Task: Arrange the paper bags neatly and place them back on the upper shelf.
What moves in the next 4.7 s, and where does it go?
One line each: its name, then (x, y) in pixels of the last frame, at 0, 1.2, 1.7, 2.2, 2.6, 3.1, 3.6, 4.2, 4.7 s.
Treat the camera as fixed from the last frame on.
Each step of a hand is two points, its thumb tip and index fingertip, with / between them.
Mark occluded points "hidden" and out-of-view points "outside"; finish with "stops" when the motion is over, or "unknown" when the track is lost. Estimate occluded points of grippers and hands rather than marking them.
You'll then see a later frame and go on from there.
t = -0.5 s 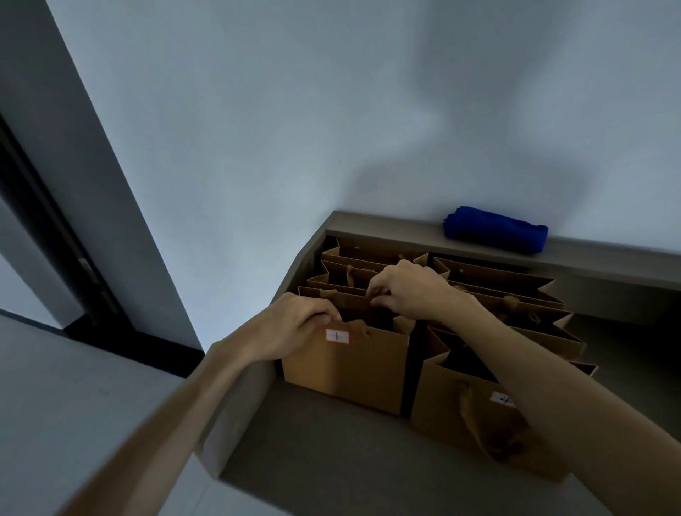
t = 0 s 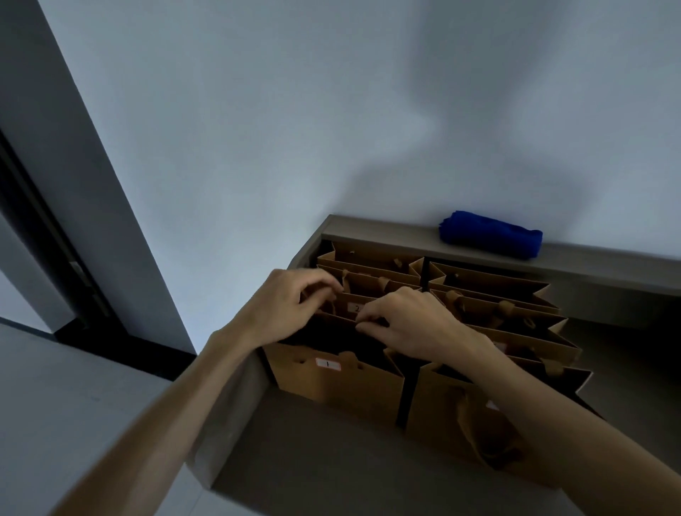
brown paper bag labeled 1: (335, 376) (344, 357) stops
brown paper bag labeled 2: (356, 299) (364, 304) (368, 315) (372, 302) (361, 295) stops
brown paper bag labeled 4: (487, 420) (487, 420) (487, 420) (487, 420) (494, 411) (494, 404) (491, 429) (498, 424) (504, 418)
brown paper bag labeled 5: (511, 330) (511, 330) (511, 330) (511, 330) (511, 330) (511, 330) (571, 339) (584, 339) (589, 346)
left hand: (330, 291)/(343, 287) (350, 289)/(355, 266) (344, 296)/(350, 289) (348, 287)/(354, 277) (452, 355)/(462, 344) (482, 367)/(488, 362) (473, 319)/(477, 315) (479, 333)/(484, 333) (477, 354)/(485, 352)
right hand: (357, 322)/(350, 316) (388, 319)/(379, 312) (393, 270)/(392, 268) (401, 271)/(397, 264) (521, 359)/(515, 356) (537, 383)/(534, 380) (556, 441)/(544, 436) (557, 438)/(544, 431) (517, 299)/(517, 297)

